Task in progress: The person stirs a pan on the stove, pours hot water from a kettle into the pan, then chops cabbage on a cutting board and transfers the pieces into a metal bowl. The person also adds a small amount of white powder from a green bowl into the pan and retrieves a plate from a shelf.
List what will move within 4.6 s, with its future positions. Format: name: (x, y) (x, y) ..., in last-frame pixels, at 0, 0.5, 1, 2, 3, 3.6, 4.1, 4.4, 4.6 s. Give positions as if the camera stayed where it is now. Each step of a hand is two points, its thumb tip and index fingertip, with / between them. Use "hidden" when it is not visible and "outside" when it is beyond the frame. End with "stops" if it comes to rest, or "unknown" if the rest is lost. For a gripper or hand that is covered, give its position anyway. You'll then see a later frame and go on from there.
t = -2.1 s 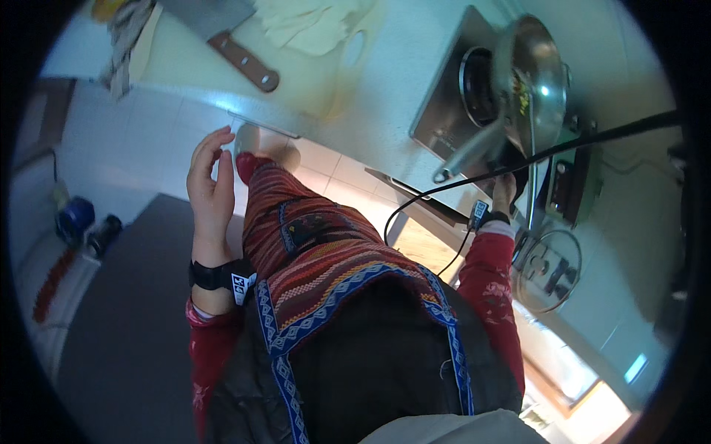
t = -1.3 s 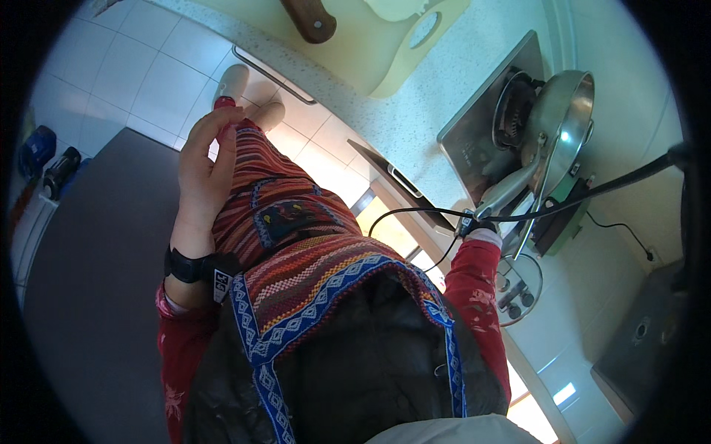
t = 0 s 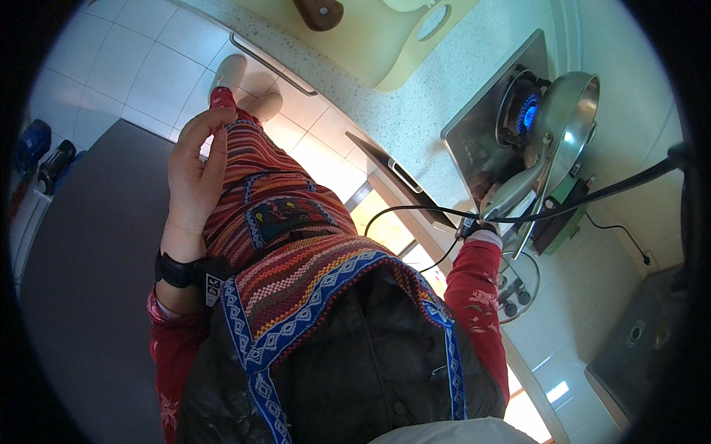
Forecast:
metal spatula: (543, 191) (543, 191) (543, 191) (552, 212) (547, 237) (567, 230) (578, 188) (563, 225) (552, 243)
left hand: (223, 131)/(231, 114) (223, 131)/(231, 114) (222, 129)/(232, 111) (345, 48)/(370, 48) outside outside outside outside outside
right hand: (505, 181)/(500, 179) (508, 183)/(502, 180) (510, 185)/(502, 181) (524, 261)/(540, 249) (523, 278)/(535, 266) (544, 271)/(551, 260) (558, 216)/(558, 211) (542, 262)/(542, 255) (532, 284)/(537, 274)

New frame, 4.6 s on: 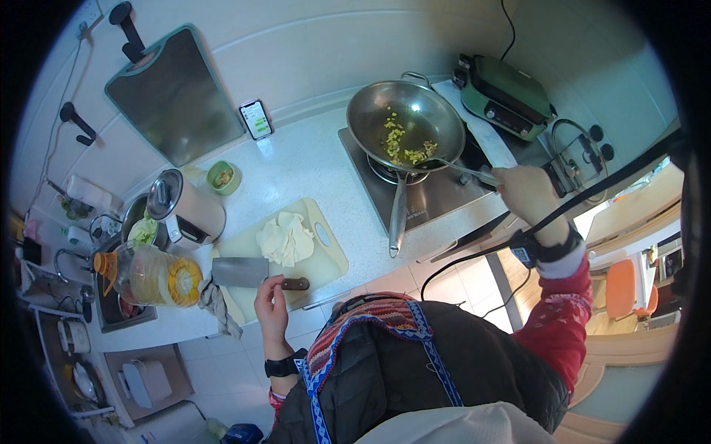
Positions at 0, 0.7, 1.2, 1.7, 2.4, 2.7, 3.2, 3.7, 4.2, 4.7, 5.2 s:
metal spatula: (458, 168) (449, 153) (434, 122) (448, 169) (422, 137) (436, 152) (455, 138) (479, 150) (481, 150) (484, 152) (485, 154)
white electric kettle with steel lid: (187, 208) (187, 208) (187, 208) (188, 208) (198, 210) (215, 193) (300, 173) (339, 165) (342, 166) stops
left hand: (278, 286)/(281, 279) (219, 264)/(207, 253) (196, 229)/(174, 238) (181, 224)/(181, 225) (178, 226)/(183, 232) (182, 219)/(185, 223) (258, 163)/(254, 172) (315, 132)/(306, 141) (322, 128)/(310, 135) (331, 122)/(317, 131) (340, 116)/(325, 126)
right hand: (500, 182)/(497, 173) (490, 168)/(484, 160) (455, 144)/(455, 139) (497, 184)/(491, 173) (459, 159)/(456, 150) (477, 176)/(472, 161) (486, 173)/(483, 176) (498, 188)/(500, 193) (499, 186)/(500, 190) (499, 190)/(498, 192) (499, 192)/(501, 197)

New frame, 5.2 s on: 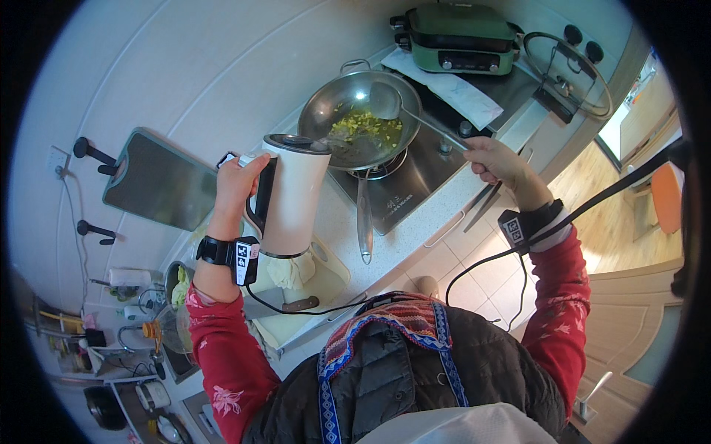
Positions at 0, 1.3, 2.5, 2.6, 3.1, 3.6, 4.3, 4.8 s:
metal spatula: (424, 122) (414, 120) (422, 120) (421, 118) (416, 117) (391, 114) (394, 126) (419, 150)
white electric kettle with steel lid: (292, 194) (282, 195) (281, 199) (280, 198) (280, 198) (284, 184) (263, 201) (243, 242)
left hand: (266, 156)/(258, 170) (268, 149)/(256, 165) (266, 142)/(255, 162) (266, 143)/(254, 162) (265, 143)/(248, 163) (248, 146)/(243, 165) (230, 227)/(237, 234) (224, 291)/(231, 292)
right hand: (464, 153)/(468, 158) (464, 155)/(462, 154) (470, 153)/(464, 151) (470, 152)/(464, 151) (464, 151)/(458, 150) (424, 134)/(416, 119) (437, 143)/(426, 130) (474, 152)/(459, 138)

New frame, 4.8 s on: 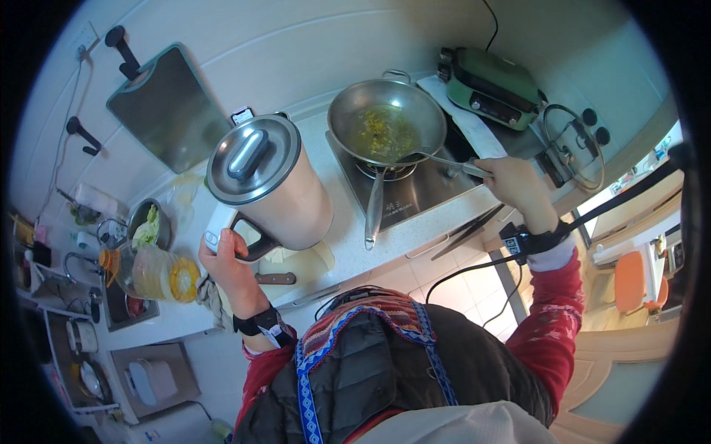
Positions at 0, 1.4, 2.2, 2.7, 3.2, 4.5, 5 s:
metal spatula: (442, 161) (424, 132) hidden hidden hidden hidden hidden
white electric kettle with steel lid: (270, 183) (203, 290) (139, 392) (121, 391) (92, 361) (82, 302) (85, 300)
left hand: (225, 229)/(230, 234) (180, 376)/(182, 358) (159, 443)/(156, 434) (134, 425)/(136, 422) (93, 383)/(97, 383) (84, 313)/(86, 314) (85, 313)/(85, 315)
right hand: (488, 177)/(478, 162) (463, 161)/(464, 148) (239, 270)/(222, 222) (124, 303)/(123, 297) (102, 311)/(104, 303) (67, 336)/(76, 329) (73, 338)/(84, 332)

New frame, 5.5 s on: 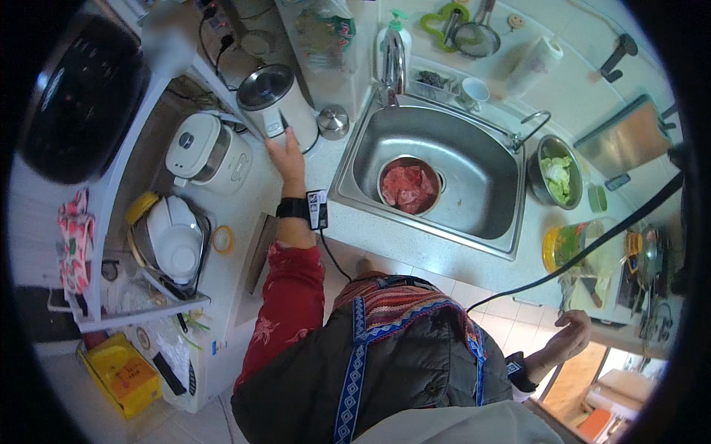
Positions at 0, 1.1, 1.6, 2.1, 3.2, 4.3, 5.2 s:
white electric kettle with steel lid: (278, 109) (276, 100) (338, 117) stops
metal bowl of cabbage leaves: (555, 173) (555, 173) (555, 173) (538, 159) (662, 177) (610, 211) (619, 216)
cleaver with wooden handle: (589, 286) (589, 286) (589, 286) (589, 286) (594, 272) (615, 301) (613, 306)
left hand: (288, 131)/(276, 131) (289, 127)/(272, 124) (518, 207)/(521, 178) (525, 170)/(512, 181) (654, 185)/(640, 177) (601, 220)/(595, 219) (609, 222)/(611, 198)
right hand: (589, 330)/(571, 317) (586, 323)/(570, 321) (603, 309)/(590, 308) (599, 319)/(590, 321) (593, 294)/(597, 286) (606, 325)/(606, 328) (604, 331)/(604, 333)

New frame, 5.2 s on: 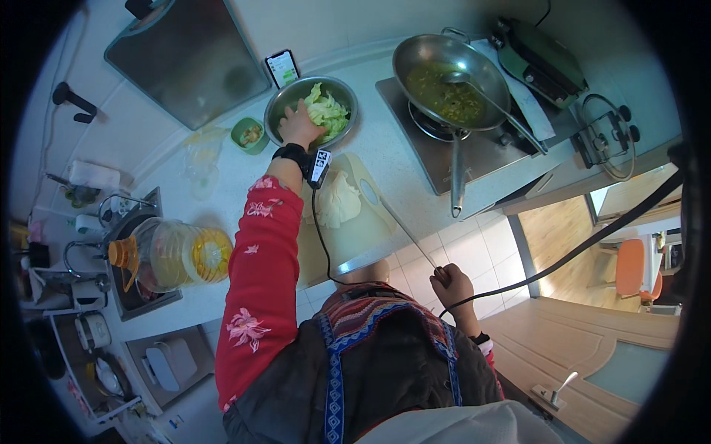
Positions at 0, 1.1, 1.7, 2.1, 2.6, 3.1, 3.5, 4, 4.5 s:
metal spatula: (495, 107) (495, 107) (495, 107) (491, 102) (492, 96) (507, 87) (524, 94) (539, 105) (516, 104)
cleaver with wooden handle: (411, 236) (291, 247) stops
large plastic cooking oil bottle: (176, 254) (176, 254) (176, 254) (176, 254) (176, 254) (176, 254) (176, 254) (162, 223) (156, 214)
right hand: (433, 278)/(444, 276) (329, 249)/(325, 240) (407, 226)/(404, 225) (522, 143)/(533, 127) (521, 132)/(525, 134) (527, 147)/(527, 150) (539, 150)/(532, 159) (542, 177)/(532, 181) (527, 189)/(518, 195)

